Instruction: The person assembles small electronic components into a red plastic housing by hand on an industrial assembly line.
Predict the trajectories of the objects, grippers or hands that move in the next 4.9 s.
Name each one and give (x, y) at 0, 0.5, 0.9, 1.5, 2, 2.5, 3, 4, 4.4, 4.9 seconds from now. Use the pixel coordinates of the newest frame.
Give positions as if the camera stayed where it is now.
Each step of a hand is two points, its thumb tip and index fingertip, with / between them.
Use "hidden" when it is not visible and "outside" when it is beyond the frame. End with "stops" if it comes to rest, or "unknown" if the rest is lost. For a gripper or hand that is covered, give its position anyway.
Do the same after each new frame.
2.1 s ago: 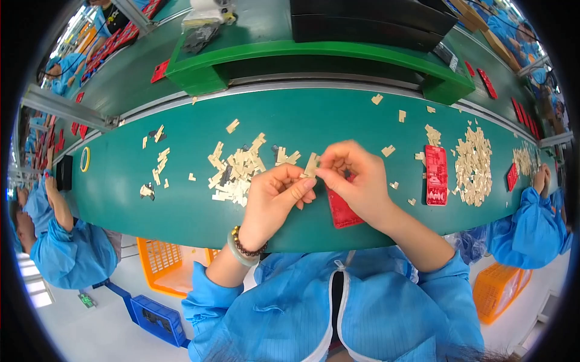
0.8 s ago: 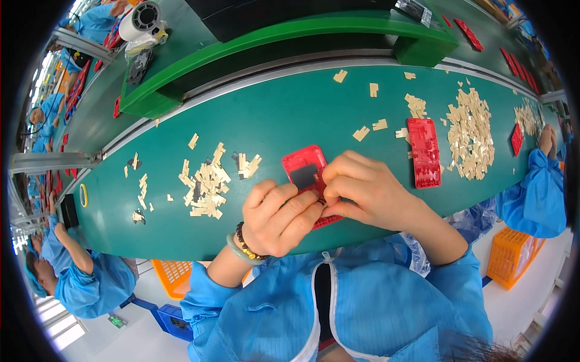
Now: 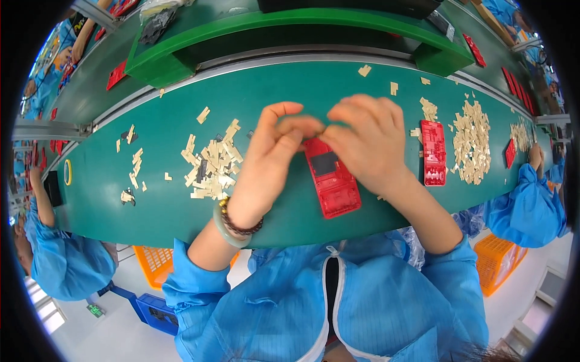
red plastic housing: (331, 177) (336, 178) (335, 178) (339, 176) (349, 201) (260, 61) hidden hidden hidden hidden
red plastic housing: hidden hidden hidden hidden hidden hidden (347, 50) (326, 162) stops
small black adhesive antenna strip: (319, 132) (328, 143) (324, 144) (331, 141) hidden hidden hidden hidden hidden hidden
small black adhesive antenna strip: hidden hidden hidden hidden hidden hidden hidden (310, 165) (348, 235) (341, 183)
left hand: (301, 136)/(301, 110) (328, 191)/(325, 172) (328, 190)/(325, 174) (334, 183)/(333, 158) (339, 165)/(334, 154) (255, 154)/(247, 134) (276, 159)/(271, 150) (306, 171)/(310, 167) (330, 238)/(335, 236) (331, 196)/(337, 184)
right hand: (332, 136)/(335, 130) (331, 137)/(334, 141) (329, 139)/(332, 141) (345, 152)/(345, 141) (354, 212)/(350, 201) (296, 88)/(278, 72) (362, 72)/(364, 54) (322, 171)/(319, 158) (355, 150)/(351, 147) (344, 201)/(357, 185)

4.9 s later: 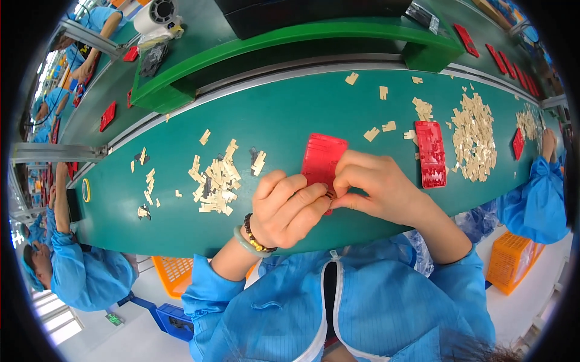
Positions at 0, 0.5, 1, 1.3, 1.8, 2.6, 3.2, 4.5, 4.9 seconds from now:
red plastic housing: (322, 169) (322, 169) (321, 191) (322, 197) (321, 199) (317, 200) (311, 199) (221, 68) (221, 68)
small black adhesive antenna strip: (330, 193) (328, 143) (336, 146) (313, 168) (309, 168) (308, 169) (314, 165) hidden hidden
left hand: (321, 206)/(324, 194) (308, 164)/(323, 142) (314, 213)/(320, 187) (326, 215)/(317, 191) (327, 211)/(318, 193) (325, 214)/(318, 189) (330, 211)/(318, 187) (253, 175)/(251, 161) (260, 171)/(256, 155)
right hand: (334, 209)/(345, 194) (346, 153)/(346, 143) (341, 147)/(343, 148) (320, 165)/(324, 167) (316, 166)/(318, 166) (321, 172)/(326, 167) (338, 177)/(329, 163) (447, 166)/(442, 151) (444, 187)/(448, 180)

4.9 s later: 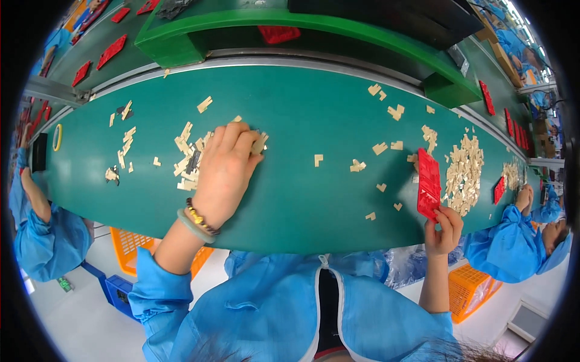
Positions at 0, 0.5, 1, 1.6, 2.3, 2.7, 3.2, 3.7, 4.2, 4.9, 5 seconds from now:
red plastic housing: (428, 185) (316, 188) (323, 190) (323, 190) (323, 190) (323, 190) (323, 190) (323, 190) (323, 190) (318, 202) (322, 210)
small black adhesive antenna strip: (259, 143) (231, 126) (318, 204) (320, 201) (353, 252) (334, 213) (334, 216) (334, 219) (337, 164) (345, 162) (339, 170)
left hand: (255, 157)/(256, 139) (231, 143)/(231, 133) (305, 222)/(312, 208) (317, 206)/(325, 192) (333, 251)/(338, 249) (325, 219)/(320, 217) (333, 226)/(341, 213) (324, 226)/(332, 217) (309, 184)/(335, 161) (304, 216)/(317, 189) (311, 224)/(321, 197)
right hand: (429, 214)/(436, 208) (321, 233)/(322, 222) (317, 205)/(317, 192) (324, 204)/(334, 195) (357, 190)/(358, 187) (357, 210)/(350, 204) (358, 198)/(365, 187) (335, 224)/(349, 215) (341, 187)/(349, 179) (353, 164)/(356, 162) (347, 172)/(349, 170)

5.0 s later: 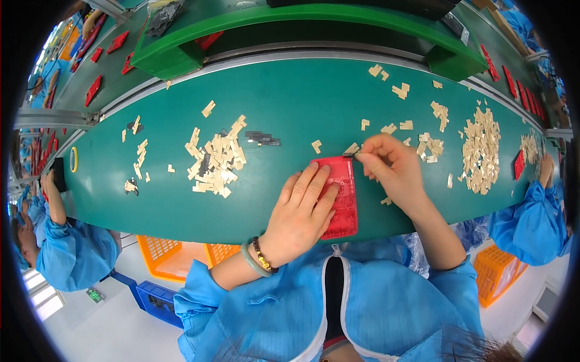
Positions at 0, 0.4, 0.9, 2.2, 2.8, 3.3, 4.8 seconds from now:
small black adhesive antenna strip: (350, 157) (338, 167) (331, 164) (335, 163) (328, 165) (333, 165) (337, 177)
left hand: (327, 212)/(334, 185) (342, 223)/(336, 187) (342, 221)/(336, 189) (337, 219)/(337, 187) (339, 218)/(336, 187) (341, 219)/(338, 187) (330, 183)/(328, 173)
right hand: (358, 157)/(360, 155) (345, 165)/(348, 165) (338, 161)/(342, 162) (350, 170)/(344, 148) (349, 170)/(336, 156) (353, 174)/(345, 165) (342, 182)/(343, 162)

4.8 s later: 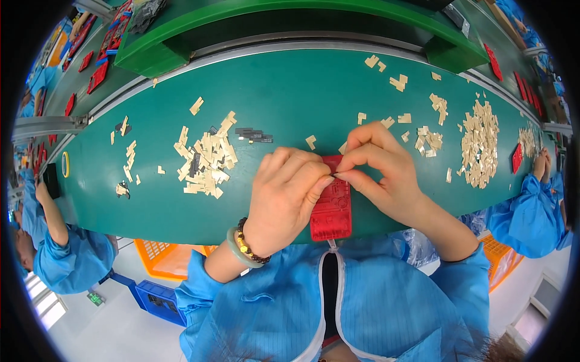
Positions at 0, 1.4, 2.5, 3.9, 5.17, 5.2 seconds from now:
red plastic housing: hidden hidden hidden (252, 6) (325, 156) (325, 156)
small black adhesive antenna strip: (333, 175) (328, 162) hidden hidden hidden hidden
left hand: (326, 181)/(323, 171) (336, 215)/(337, 189) (339, 180)/(338, 149) (207, 123)/(208, 114) (313, 179)/(318, 172) (313, 179)/(317, 172)
right hand: (339, 180)/(340, 160) (333, 157)/(340, 158) (344, 231)/(347, 214) (250, 13)/(257, 6) (326, 181)/(332, 171) (327, 181)/(333, 171)

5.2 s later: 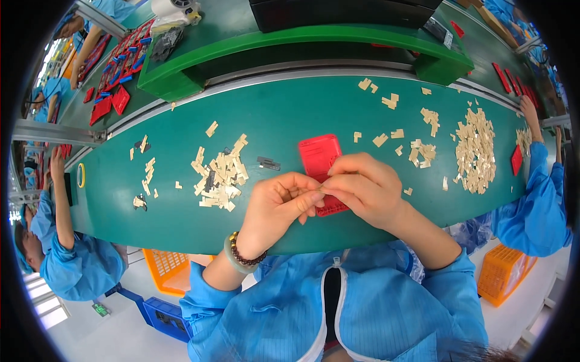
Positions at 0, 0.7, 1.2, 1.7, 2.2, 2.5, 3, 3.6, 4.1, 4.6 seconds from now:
red plastic housing: (323, 172) (323, 172) (323, 172) (323, 172) (332, 175) (332, 176) (330, 174) (332, 175) (338, 202) (242, 57)
small black adhesive antenna strip: (321, 188) (343, 206) (343, 196) (333, 166) (325, 142) (323, 143) (321, 145) (327, 136) hidden hidden
left hand: (314, 192)/(318, 186) (332, 213)/(338, 199) (326, 203)/(334, 196) (290, 159)/(282, 128) (328, 196)/(328, 169) (327, 196)/(328, 171) (327, 192)/(327, 166) (330, 172)/(327, 147) (345, 157)/(336, 149) (230, 153)/(224, 139)
right hand: (325, 192)/(329, 182) (358, 187)/(367, 176) (368, 204)/(370, 196) (332, 140)/(334, 133) (332, 136)/(334, 142) (329, 139)/(331, 143) (328, 140)/(330, 142) (341, 153)/(339, 138) (357, 200)/(351, 191) (283, 60)/(279, 44)

